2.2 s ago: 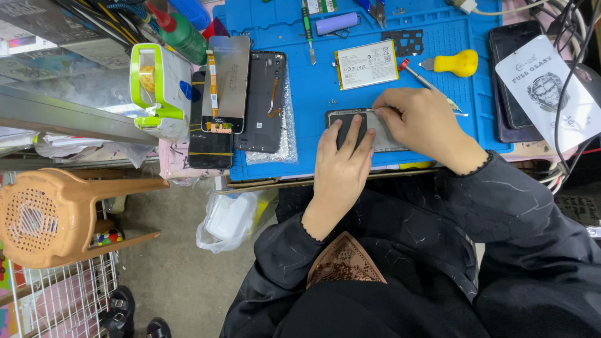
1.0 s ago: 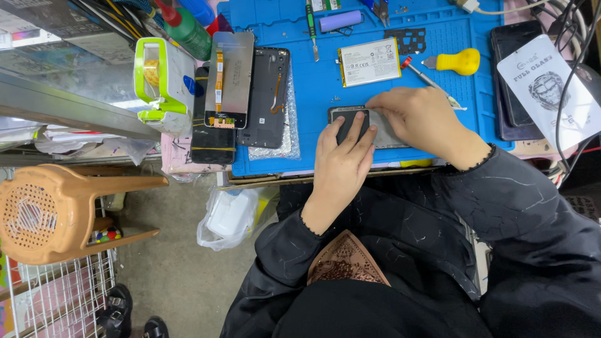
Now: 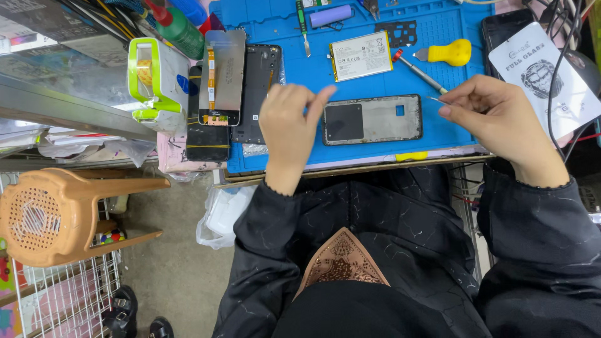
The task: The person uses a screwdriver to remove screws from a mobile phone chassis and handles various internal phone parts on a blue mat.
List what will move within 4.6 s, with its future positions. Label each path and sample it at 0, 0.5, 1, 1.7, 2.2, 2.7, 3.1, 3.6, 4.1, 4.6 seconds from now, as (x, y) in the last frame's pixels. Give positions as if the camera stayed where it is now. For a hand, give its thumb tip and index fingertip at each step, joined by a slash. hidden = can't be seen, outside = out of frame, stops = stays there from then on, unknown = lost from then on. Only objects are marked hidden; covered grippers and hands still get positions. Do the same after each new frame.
thin metal blade tool: (441, 101) (424, 101) (407, 101) (404, 101) hidden hidden hidden hidden (433, 96) (400, 97)
left hand: (327, 96)/(310, 106) (377, 158)/(372, 128) (374, 158)/(369, 130) (373, 157)/(369, 131) (372, 153)/(369, 133) (371, 150)/(368, 131) (371, 154)/(369, 133) (372, 150)/(371, 134) stops
right hand: (444, 113)/(443, 102) (434, 108)/(424, 95) (382, 107)/(367, 100) (379, 105)/(366, 97) (378, 105)/(363, 97) (381, 104)/(363, 95) (372, 106)/(357, 96) (374, 109)/(355, 96) (401, 102)/(382, 90) (370, 116)/(350, 95)

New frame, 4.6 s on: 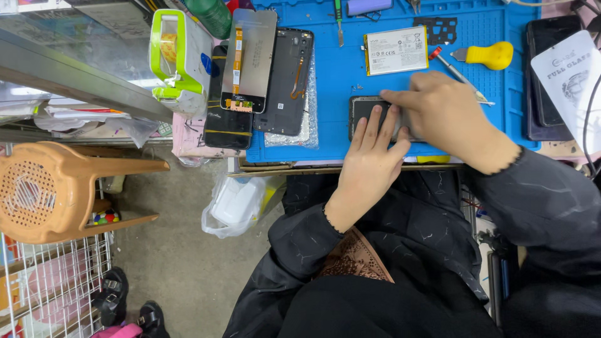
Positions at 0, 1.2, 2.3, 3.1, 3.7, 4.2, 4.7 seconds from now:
thin metal blade tool: (441, 100) hidden (409, 97) (418, 94) (429, 82) (416, 90) (425, 91)
right hand: (405, 117)/(387, 93) (400, 101)/(382, 92) (383, 107)/(362, 93) (388, 100)/(365, 90) (390, 100)/(382, 93) (381, 102)/(373, 96) (386, 101)/(380, 96)

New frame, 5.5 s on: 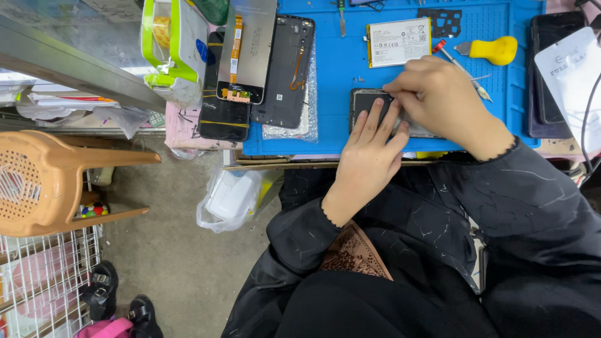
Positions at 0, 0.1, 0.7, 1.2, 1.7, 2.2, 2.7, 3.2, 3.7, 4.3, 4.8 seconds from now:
thin metal blade tool: (437, 84) (434, 82) (435, 90) (418, 85) (430, 86) (441, 87) (452, 88) (497, 96) (496, 98) (452, 99) (444, 100)
left hand: (398, 149)/(406, 126) (398, 150)/(406, 126) (397, 149)/(404, 129) (396, 150)/(404, 128) (400, 149)/(405, 129) (398, 150)/(406, 128) (410, 153)/(421, 113) (414, 153)/(432, 115) (414, 151)/(432, 114) (414, 158)/(438, 111) (413, 159)/(437, 111)
right hand: (394, 95)/(388, 89) (392, 95)/(386, 90) (393, 101)/(382, 93) (385, 96)/(375, 90) (396, 94)/(388, 88) (378, 91)/(369, 85) (463, 92)/(461, 87) (466, 103)/(461, 99) (466, 98)/(460, 91) (464, 106)/(456, 95) (454, 104)/(446, 96)

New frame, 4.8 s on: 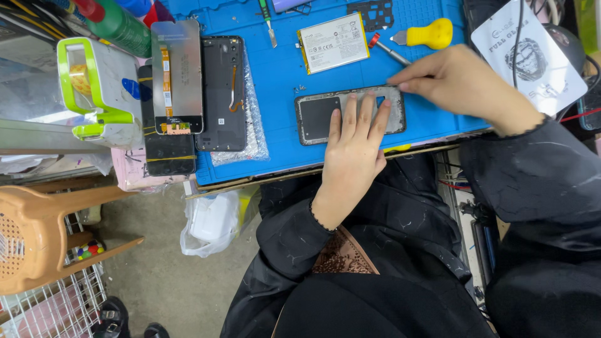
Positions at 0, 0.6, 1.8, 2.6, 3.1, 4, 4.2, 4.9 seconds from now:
thin metal blade tool: (394, 85) (394, 86) (402, 84) (409, 86) (447, 82) (440, 89) (449, 87) (443, 88)
right hand: (404, 88)/(397, 81) (409, 88)/(398, 80) (422, 88)/(411, 83) (423, 92)/(413, 86) (419, 90)/(406, 83) (407, 91)/(400, 85) (415, 91)/(409, 85) (408, 90)/(401, 84)

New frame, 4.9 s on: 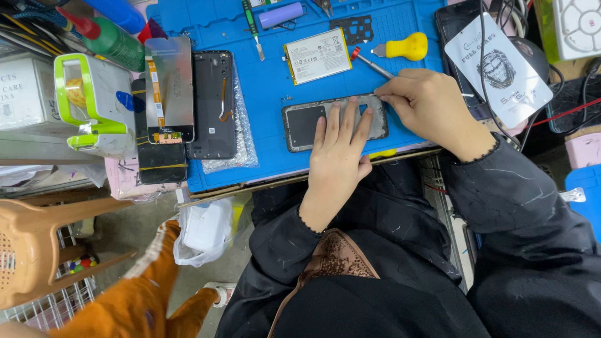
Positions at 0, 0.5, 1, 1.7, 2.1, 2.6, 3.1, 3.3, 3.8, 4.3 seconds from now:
thin metal blade tool: (421, 95) (430, 98) (380, 94) (381, 94) (399, 91) (425, 86) (425, 92) (420, 98) (421, 94) (425, 93)

